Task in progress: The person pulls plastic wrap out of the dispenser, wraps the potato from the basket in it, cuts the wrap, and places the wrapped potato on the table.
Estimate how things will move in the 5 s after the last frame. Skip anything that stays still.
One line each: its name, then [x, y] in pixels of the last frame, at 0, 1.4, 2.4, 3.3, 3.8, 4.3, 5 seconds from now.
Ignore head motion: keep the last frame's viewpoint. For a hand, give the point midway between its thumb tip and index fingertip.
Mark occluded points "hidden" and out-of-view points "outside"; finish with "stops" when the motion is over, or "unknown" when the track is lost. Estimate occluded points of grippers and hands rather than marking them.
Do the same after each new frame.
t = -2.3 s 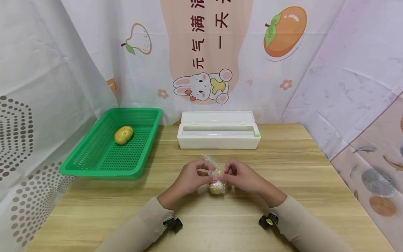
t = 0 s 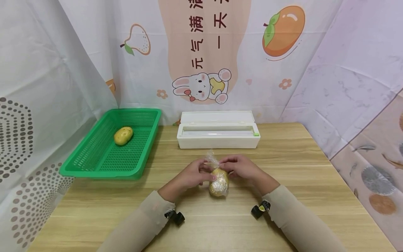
plastic-wrapped yellow potato: [219, 183] [220, 182] [221, 185] [221, 186] [220, 185] [221, 181] [220, 174]
left hand: [213, 170] [216, 169] [217, 175] [217, 175] [216, 179] [214, 181] [215, 173]
right hand: [218, 167] [222, 164] [222, 178] [221, 180] [221, 186] [223, 181] [222, 167]

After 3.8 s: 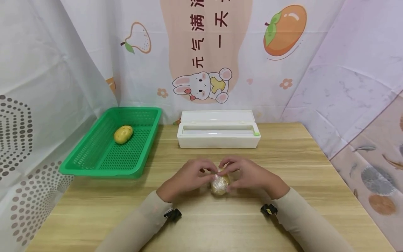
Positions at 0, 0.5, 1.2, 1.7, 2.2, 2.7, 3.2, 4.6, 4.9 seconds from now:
plastic-wrapped yellow potato: [220, 184] [221, 180] [221, 173] [220, 173] [219, 173] [220, 175] [219, 175] [246, 169] [254, 167]
left hand: [216, 178] [214, 180] [215, 172] [214, 167] [212, 168] [212, 172] [211, 176] [239, 167] [248, 166]
right hand: [221, 185] [223, 180] [222, 167] [222, 169] [222, 167] [221, 169] [223, 173] [250, 166] [260, 164]

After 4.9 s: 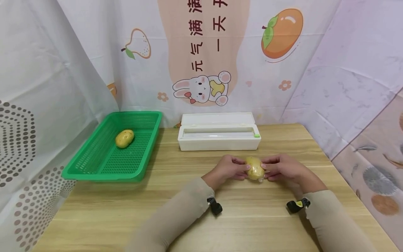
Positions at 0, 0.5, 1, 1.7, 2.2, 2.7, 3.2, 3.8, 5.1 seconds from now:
plastic-wrapped yellow potato: [254, 169] [274, 166] [287, 163] [295, 161] stops
left hand: [249, 168] [268, 164] [282, 161] [289, 163] [282, 166] [244, 150] [193, 131] [187, 135] [191, 134]
right hand: [260, 165] [280, 162] [295, 159] [305, 158] [308, 148] [278, 129] [252, 131] stops

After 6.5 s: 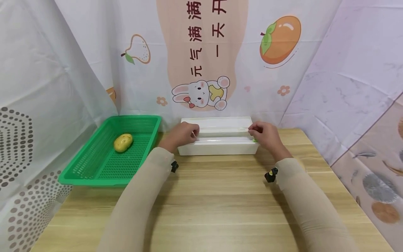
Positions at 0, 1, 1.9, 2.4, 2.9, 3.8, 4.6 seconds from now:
left hand: [194, 139] [190, 138] [190, 138] [190, 140] [187, 136] [188, 130] [187, 124]
right hand: [249, 132] [249, 133] [249, 132] [249, 132] [249, 131] [252, 126] [255, 121]

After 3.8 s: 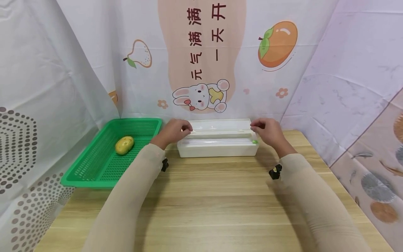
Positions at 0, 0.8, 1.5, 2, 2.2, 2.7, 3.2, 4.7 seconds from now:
clear plastic wrap sheet: [220, 134] [220, 131] [219, 129] [220, 126] [219, 126] [220, 123] [221, 120] [223, 115]
left hand: [189, 132] [187, 126] [185, 119] [184, 115] [183, 113] [182, 109] [180, 104] [177, 95]
right hand: [251, 127] [254, 122] [258, 117] [259, 113] [260, 111] [262, 105] [264, 101] [274, 93]

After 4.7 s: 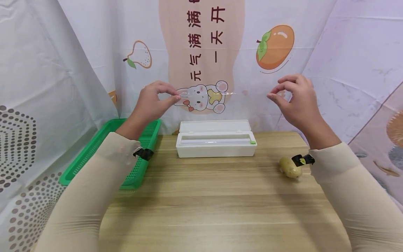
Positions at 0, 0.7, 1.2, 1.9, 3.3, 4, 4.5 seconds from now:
clear plastic wrap sheet: [222, 115] [223, 117] [225, 119] [225, 121] [224, 183] [220, 190] [219, 190]
left hand: [177, 95] [175, 98] [174, 103] [171, 102] [168, 215] [180, 226] [182, 227]
right hand: [272, 95] [278, 98] [286, 102] [292, 101] [289, 221] [270, 226] [262, 226]

